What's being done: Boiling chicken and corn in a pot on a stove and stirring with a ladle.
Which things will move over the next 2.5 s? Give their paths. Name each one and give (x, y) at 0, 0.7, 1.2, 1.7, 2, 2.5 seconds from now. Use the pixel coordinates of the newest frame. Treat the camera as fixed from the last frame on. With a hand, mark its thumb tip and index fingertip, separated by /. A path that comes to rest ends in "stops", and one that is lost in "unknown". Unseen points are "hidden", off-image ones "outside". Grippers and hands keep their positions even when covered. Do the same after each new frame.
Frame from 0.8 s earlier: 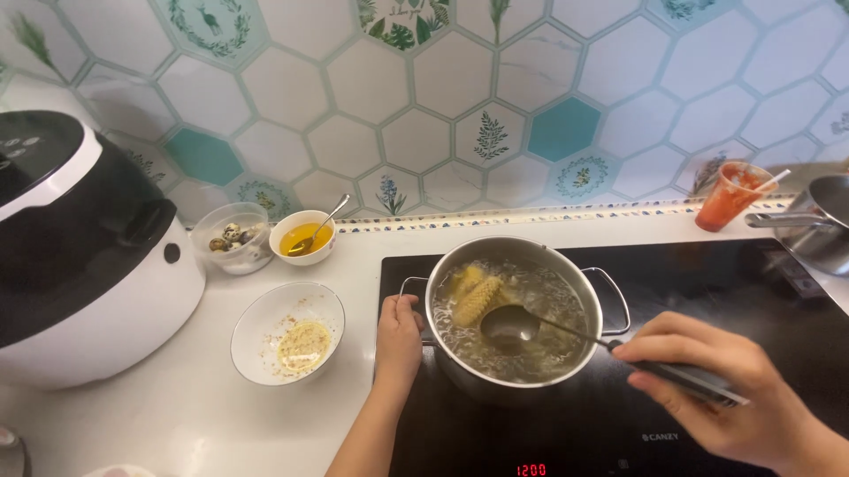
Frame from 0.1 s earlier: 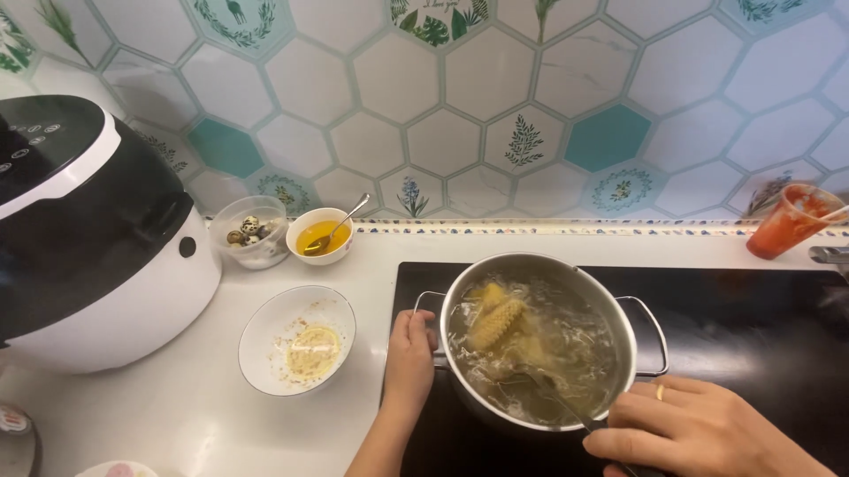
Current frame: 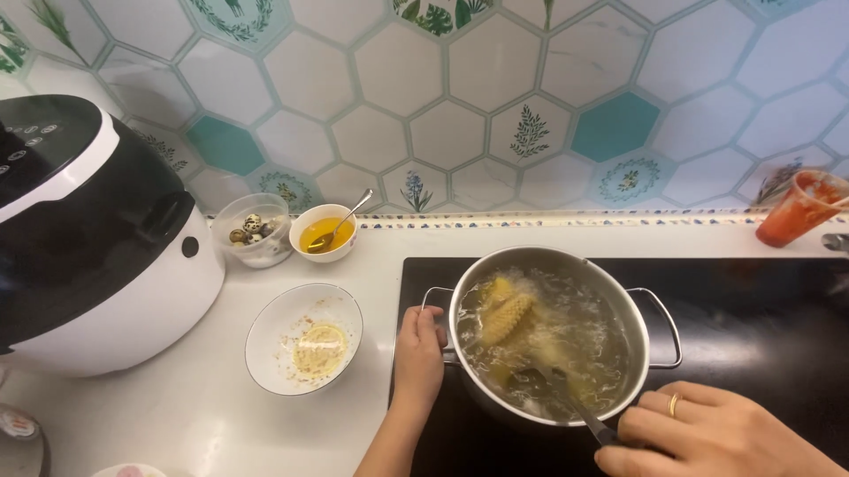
metal ladle with black handle: (593, 423) (635, 356) (676, 329) (673, 328) (633, 338) (675, 325)
right hand: (630, 468)/(608, 452) (661, 352)/(645, 341) (738, 308)/(712, 305) (692, 360)/(691, 333) (639, 371)/(640, 339) (705, 344)/(707, 320)

